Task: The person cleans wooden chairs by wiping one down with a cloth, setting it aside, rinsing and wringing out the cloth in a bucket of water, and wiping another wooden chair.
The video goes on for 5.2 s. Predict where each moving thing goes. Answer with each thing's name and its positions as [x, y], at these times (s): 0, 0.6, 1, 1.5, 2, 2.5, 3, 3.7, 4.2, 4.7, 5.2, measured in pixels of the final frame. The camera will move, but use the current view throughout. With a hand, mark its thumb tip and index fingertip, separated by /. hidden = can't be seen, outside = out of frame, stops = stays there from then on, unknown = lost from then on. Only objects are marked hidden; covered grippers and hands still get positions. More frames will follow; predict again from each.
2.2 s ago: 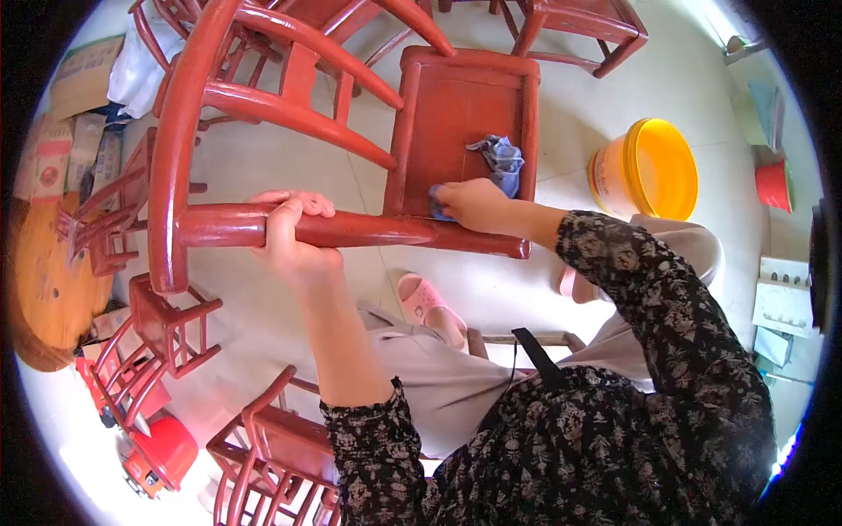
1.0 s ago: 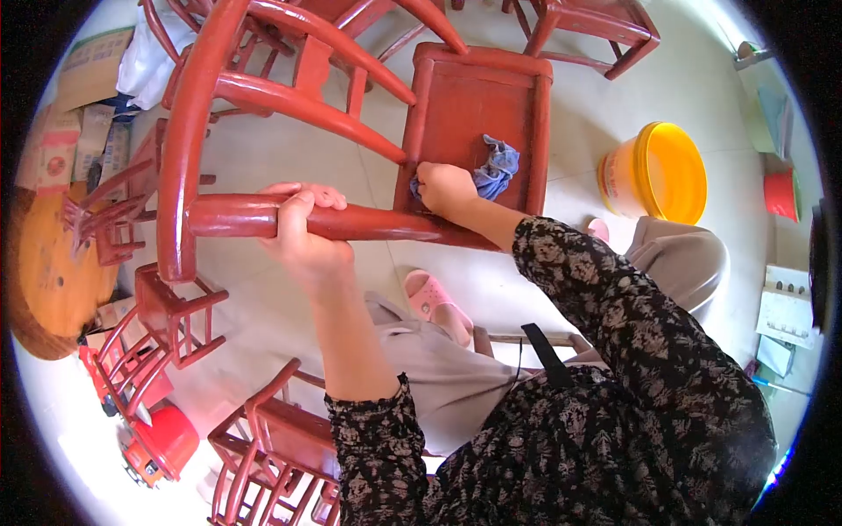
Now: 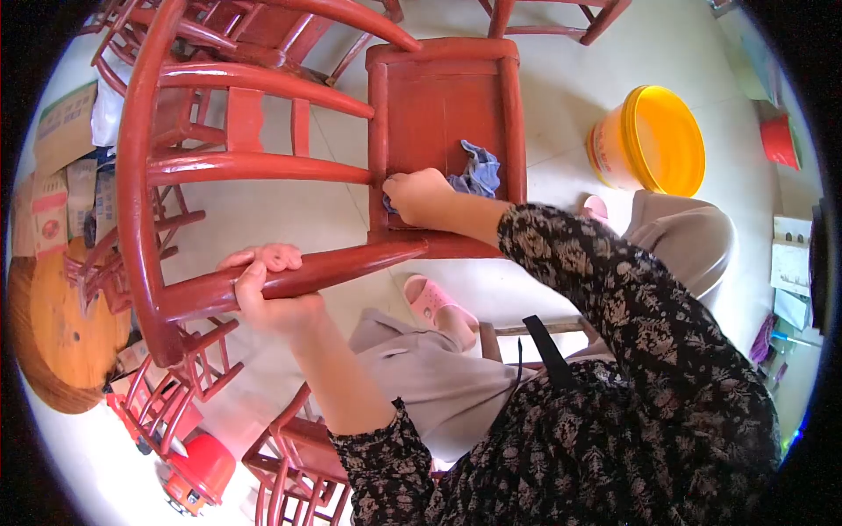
blue cloth: [476, 172] [479, 179] [477, 185] [477, 183] [478, 179] [477, 178] [476, 182] [475, 186] [476, 182] [479, 184] [457, 164]
right hand: [398, 206]/[399, 198] [393, 232]/[386, 224] [395, 218]/[389, 203] [402, 230]/[399, 225] [399, 228]/[394, 225] [394, 231]/[398, 225] [392, 225]/[396, 222] [392, 215]/[396, 210] [401, 230]/[399, 226] [400, 222]/[398, 215] [382, 131]/[385, 128]

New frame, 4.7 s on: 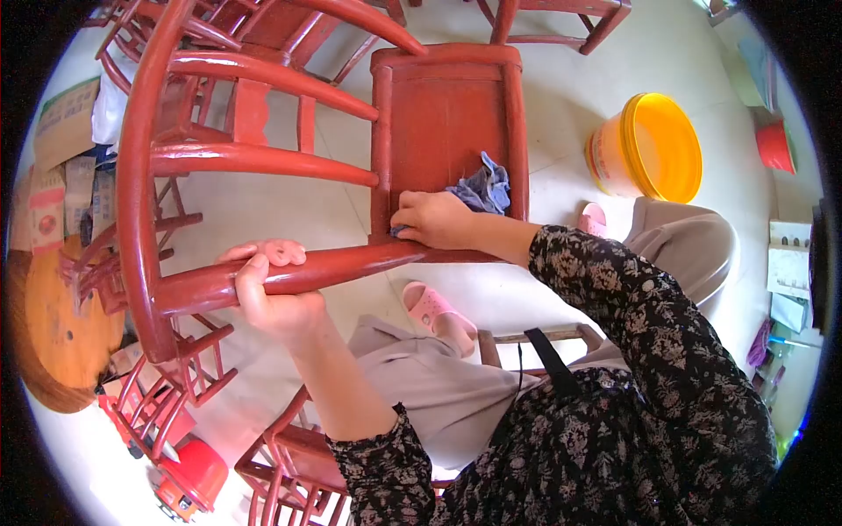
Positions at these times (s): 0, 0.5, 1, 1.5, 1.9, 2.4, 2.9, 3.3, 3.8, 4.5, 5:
large red wooden chair: [378, 158] [371, 156] [359, 156] [356, 152] [346, 154] [344, 153] [335, 159] [328, 165] [334, 165] [332, 161] [345, 154]
blue cloth: [483, 188] [461, 168] [478, 173] [457, 153] [451, 153] [444, 139] [457, 132] [457, 127] [452, 131] [444, 138] [447, 137]
right hand: [403, 225]/[401, 219] [386, 133]/[390, 130] [392, 179]/[392, 175] [383, 142]/[385, 114] [410, 92]/[405, 79] [404, 86]/[401, 80] [410, 86]/[399, 78] [415, 85]/[404, 80] [410, 79]/[400, 77] [409, 79]/[406, 72] [418, 80]/[417, 74]

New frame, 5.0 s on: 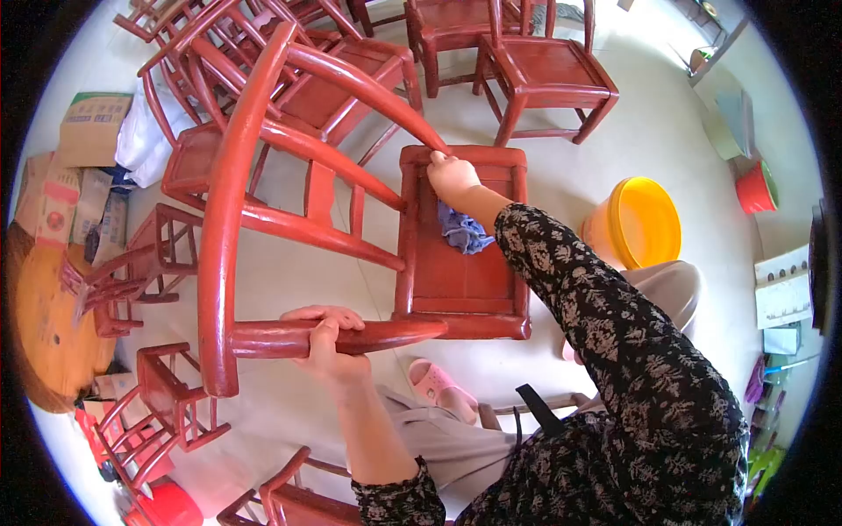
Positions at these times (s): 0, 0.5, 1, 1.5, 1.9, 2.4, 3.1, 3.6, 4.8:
large red wooden chair: [404, 243] [403, 254] [406, 253] [406, 255] [404, 251] [401, 243] [413, 246] [417, 256] [424, 270]
blue cloth: [462, 229] [506, 231] [501, 264] [508, 242] [498, 237] [450, 236] [472, 276] [502, 241] [524, 253]
right hand: [440, 177]/[440, 171] [505, 176]/[505, 175] [503, 216]/[503, 209] [505, 189]/[505, 182] [491, 181]/[495, 183] [437, 178]/[449, 173] [423, 255]/[426, 244] [491, 214]/[496, 170] [524, 245]/[519, 229]

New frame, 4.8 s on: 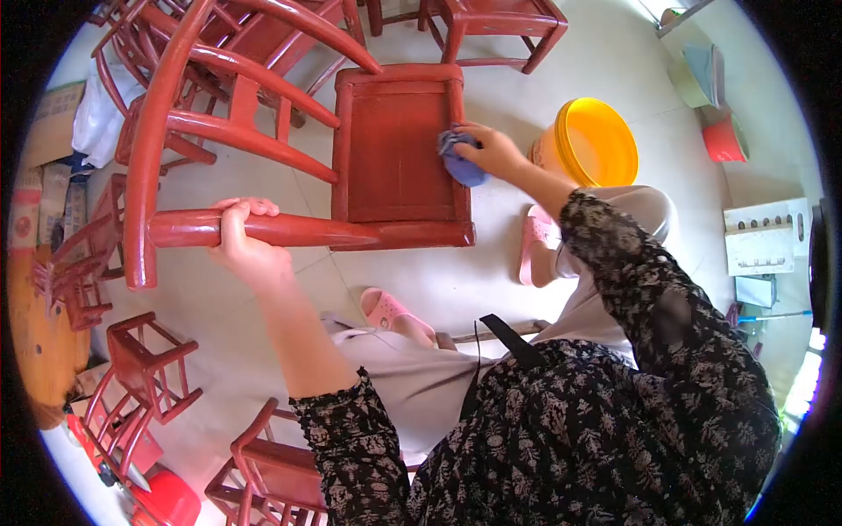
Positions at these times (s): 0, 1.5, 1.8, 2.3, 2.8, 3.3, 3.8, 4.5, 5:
large red wooden chair: [338, 155] [336, 163] [340, 155] [347, 154] [348, 144] [347, 140] [348, 140] [326, 175] [204, 357]
blue cloth: [460, 158] [463, 221] [451, 226] [449, 153] [459, 234] [527, 132] [449, 127] [546, 205] [555, 197]
left hand: [241, 206]/[236, 201] [244, 207]/[239, 205] [243, 203]/[237, 199] [240, 204]/[239, 205] [241, 201]/[239, 202] [240, 195]/[250, 204] [238, 184]/[254, 205] [219, 198]/[212, 205] [180, 437]/[183, 436]
right hand: [459, 149]/[454, 135] [480, 228]/[459, 221] [447, 239]/[446, 214] [452, 129]/[468, 127] [461, 226]/[459, 206] [531, 112]/[526, 122] [454, 126]/[455, 124] [543, 204]/[540, 203] [548, 195]/[542, 187]

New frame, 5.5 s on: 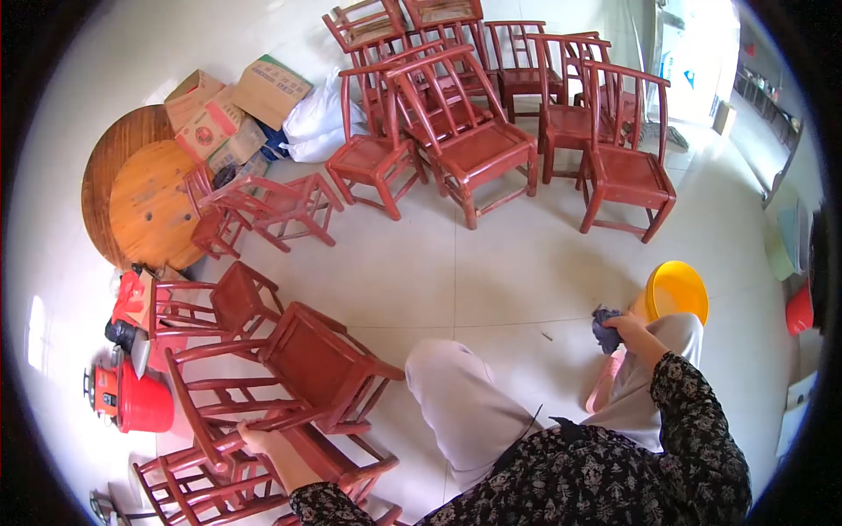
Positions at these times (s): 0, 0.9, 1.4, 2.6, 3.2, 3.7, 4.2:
blue cloth: [606, 329] [573, 347] [557, 346] [322, 196] [207, 235] [165, 269] [165, 280]
medium red wooden chair: [283, 206] [283, 206] [283, 206] [283, 206] [283, 206] [273, 203] [270, 184]
left hand: [237, 423]/[246, 424] [513, 309]/[510, 305] [549, 312]/[536, 304] [317, 186]/[323, 199] [190, 237]/[201, 234] [162, 266]/[174, 266] [166, 271]/[174, 273]
right hand: [604, 321]/[601, 319] [577, 326]/[569, 331] [562, 329]/[545, 334] [329, 166]/[331, 186] [246, 158]/[259, 165] [238, 199]/[247, 200] [247, 163]/[252, 161]

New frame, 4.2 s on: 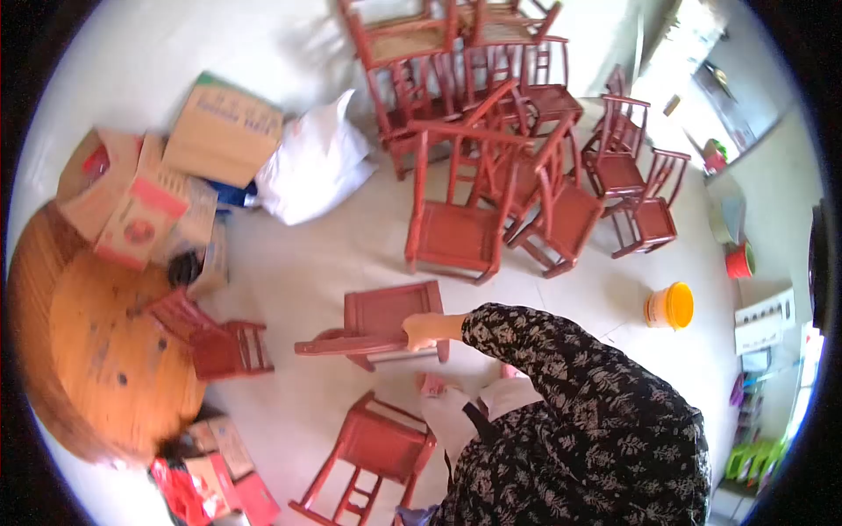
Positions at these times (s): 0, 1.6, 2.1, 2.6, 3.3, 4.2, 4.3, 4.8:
blue cloth: [416, 517] [429, 523] [411, 505] [401, 525] [464, 482] [449, 500] [451, 514] [433, 517]
medium red wooden chair: [388, 325] [633, 306] [651, 289] hidden hidden hidden hidden hidden
small red wooden chair: [213, 345] [213, 345] [213, 345] [213, 345] [226, 344] [243, 353] [265, 355] [369, 365]
left hand: [393, 509]/[405, 503] [399, 519]/[404, 513] [382, 506]/[387, 497] outside/[382, 525] [434, 508]/[441, 500] [431, 512]/[434, 502] outside/[436, 519] [407, 511]/[405, 507]
right hand: [419, 348]/[429, 343] [631, 329]/[630, 334] [578, 290]/[579, 290] [337, 323]/[339, 324] [178, 312]/[183, 307] [239, 367]/[234, 361] [263, 376]/[257, 367] [403, 390]/[393, 381]

